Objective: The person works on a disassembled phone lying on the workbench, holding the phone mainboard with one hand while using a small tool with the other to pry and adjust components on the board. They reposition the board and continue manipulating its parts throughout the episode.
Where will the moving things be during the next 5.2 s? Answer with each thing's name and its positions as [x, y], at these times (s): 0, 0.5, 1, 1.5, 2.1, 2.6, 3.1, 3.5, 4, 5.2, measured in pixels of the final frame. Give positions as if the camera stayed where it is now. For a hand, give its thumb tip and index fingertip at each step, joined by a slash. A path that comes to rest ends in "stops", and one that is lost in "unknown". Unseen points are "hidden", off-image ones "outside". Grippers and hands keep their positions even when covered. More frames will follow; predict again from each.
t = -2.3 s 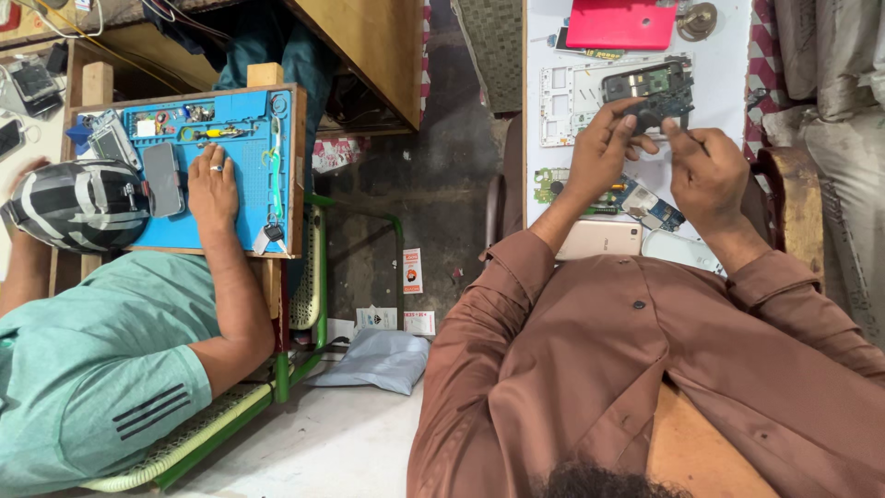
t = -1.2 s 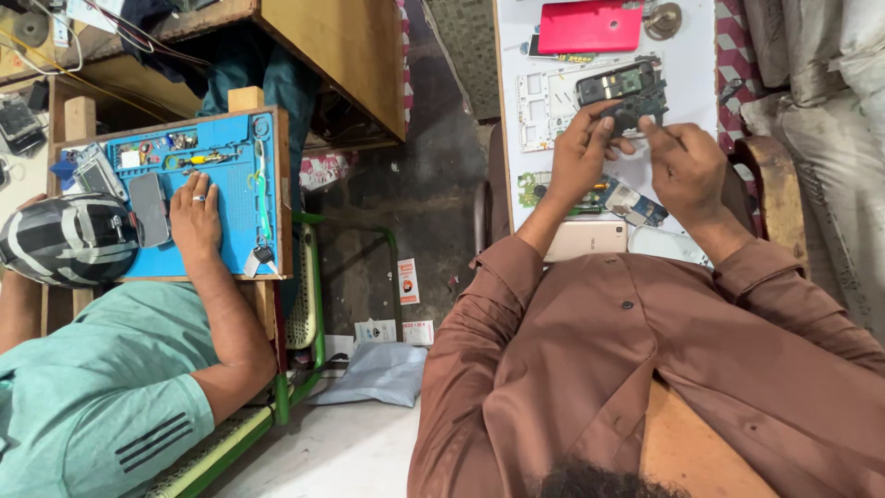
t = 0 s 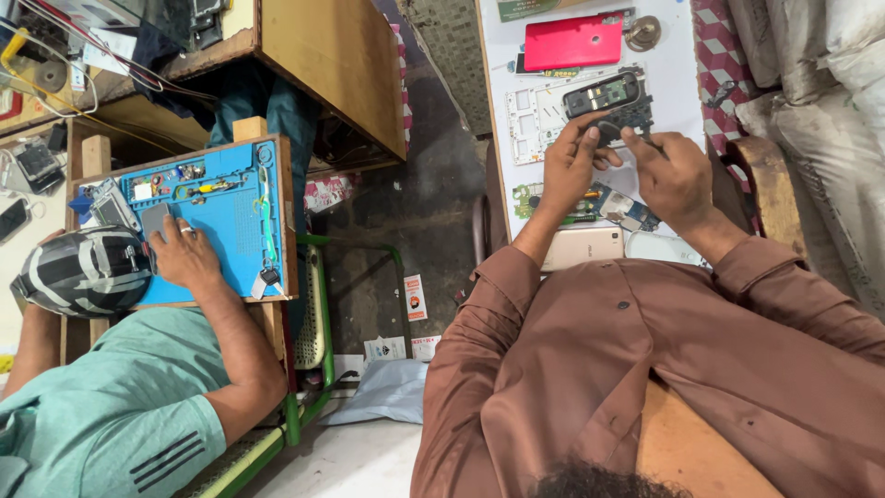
black curved tweezers: [622, 131] [619, 132] [620, 134] [638, 126] [630, 128] [639, 127] [649, 114] [639, 120] [641, 118] [630, 129]
right hand: [644, 153]/[624, 131] [640, 152]/[620, 129] [641, 151]/[621, 131] [654, 146]/[637, 125] [653, 148]/[632, 131] [651, 143]/[638, 124] [662, 138]/[647, 114] [651, 144]/[636, 118] [654, 139]/[641, 119] [650, 148]/[630, 122]

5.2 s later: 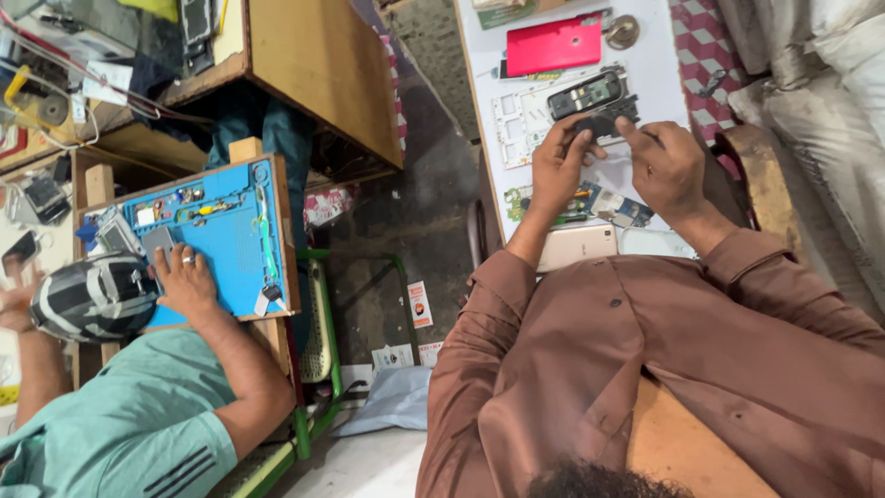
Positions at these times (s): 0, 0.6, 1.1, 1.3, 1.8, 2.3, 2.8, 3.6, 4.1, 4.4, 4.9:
dark phone mainboard: [606, 120] [615, 113] [619, 114] [620, 114] [616, 116] [613, 116] [606, 120] [605, 125] [623, 139] [618, 141] [608, 131]
black curved tweezers: [619, 126] [619, 126] [662, 98] [652, 112] [619, 130] [649, 105] [615, 143] [678, 111] [644, 139] [643, 144] [647, 132]
left hand: [589, 133]/[591, 115] [593, 127]/[596, 110] [595, 124]/[596, 110] [600, 129]/[600, 111] [598, 132]/[602, 123] [591, 130]/[594, 123] [575, 127]/[580, 115] [578, 132]/[585, 122] [599, 146]/[605, 134] [597, 144]/[603, 136] [579, 136]/[586, 134]
right hand: [641, 144]/[618, 120] [643, 144]/[621, 129] [669, 123]/[666, 95] [657, 131]/[649, 130] [642, 147]/[619, 128] [660, 130]/[648, 98] [633, 156]/[606, 142] [675, 125]/[670, 121] [631, 143]/[648, 116] [630, 144]/[643, 128] [637, 137]/[663, 97]

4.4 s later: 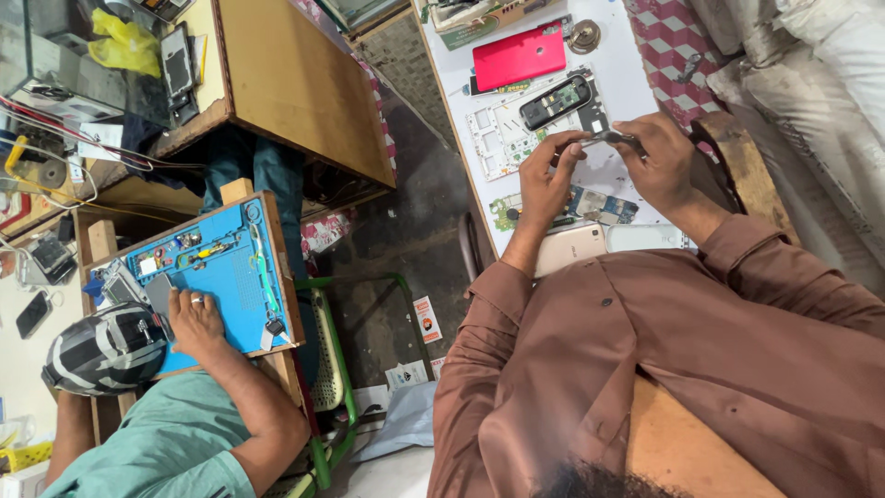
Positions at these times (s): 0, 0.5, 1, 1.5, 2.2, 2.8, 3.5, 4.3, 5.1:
dark phone mainboard: [597, 138] [587, 130] [576, 131] [571, 131] [576, 129] [575, 130] [573, 130] [567, 129] [563, 132]
black curved tweezers: [622, 138] [623, 127] [601, 131] [605, 125] [604, 117] [602, 112] [601, 114] [582, 128] [590, 122]
left hand: [577, 144]/[582, 135] [559, 138]/[566, 134] [545, 138]/[551, 135] [543, 138]/[550, 134] [548, 139]/[554, 136] [551, 136]/[556, 135] [549, 137]/[554, 136] [538, 136]/[546, 134] [536, 139]/[543, 135]
right hand: [609, 140]/[619, 124] [615, 133]/[635, 91] [616, 144]/[586, 128] [614, 138]/[594, 115] [616, 134]/[597, 110] [617, 132]/[601, 105] [613, 135]/[599, 109] [603, 144]/[583, 124] [609, 141]/[590, 116]

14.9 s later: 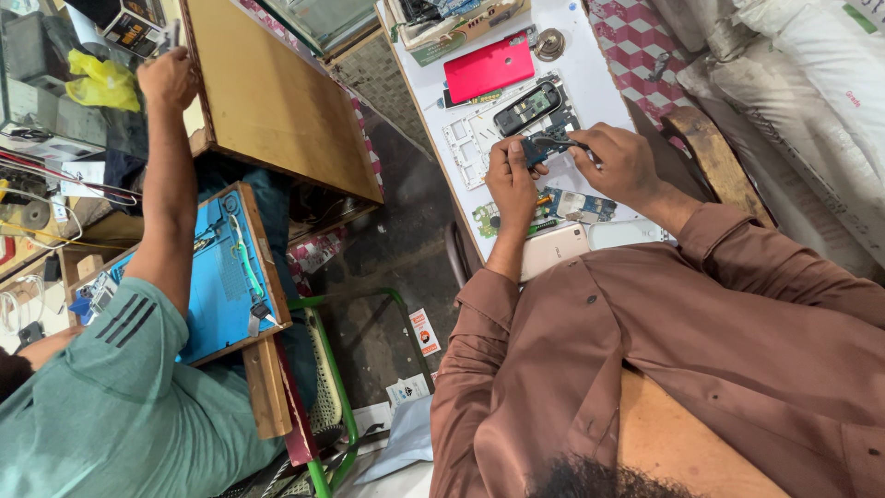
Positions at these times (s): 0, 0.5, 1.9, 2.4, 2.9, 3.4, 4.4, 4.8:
right hand: [570, 151]/[573, 135] [570, 151]/[571, 136] [572, 151]/[576, 113] [576, 147]/[559, 130] [581, 149]/[557, 136] [583, 141]/[563, 123] [575, 151]/[553, 136] [577, 151]/[553, 135]

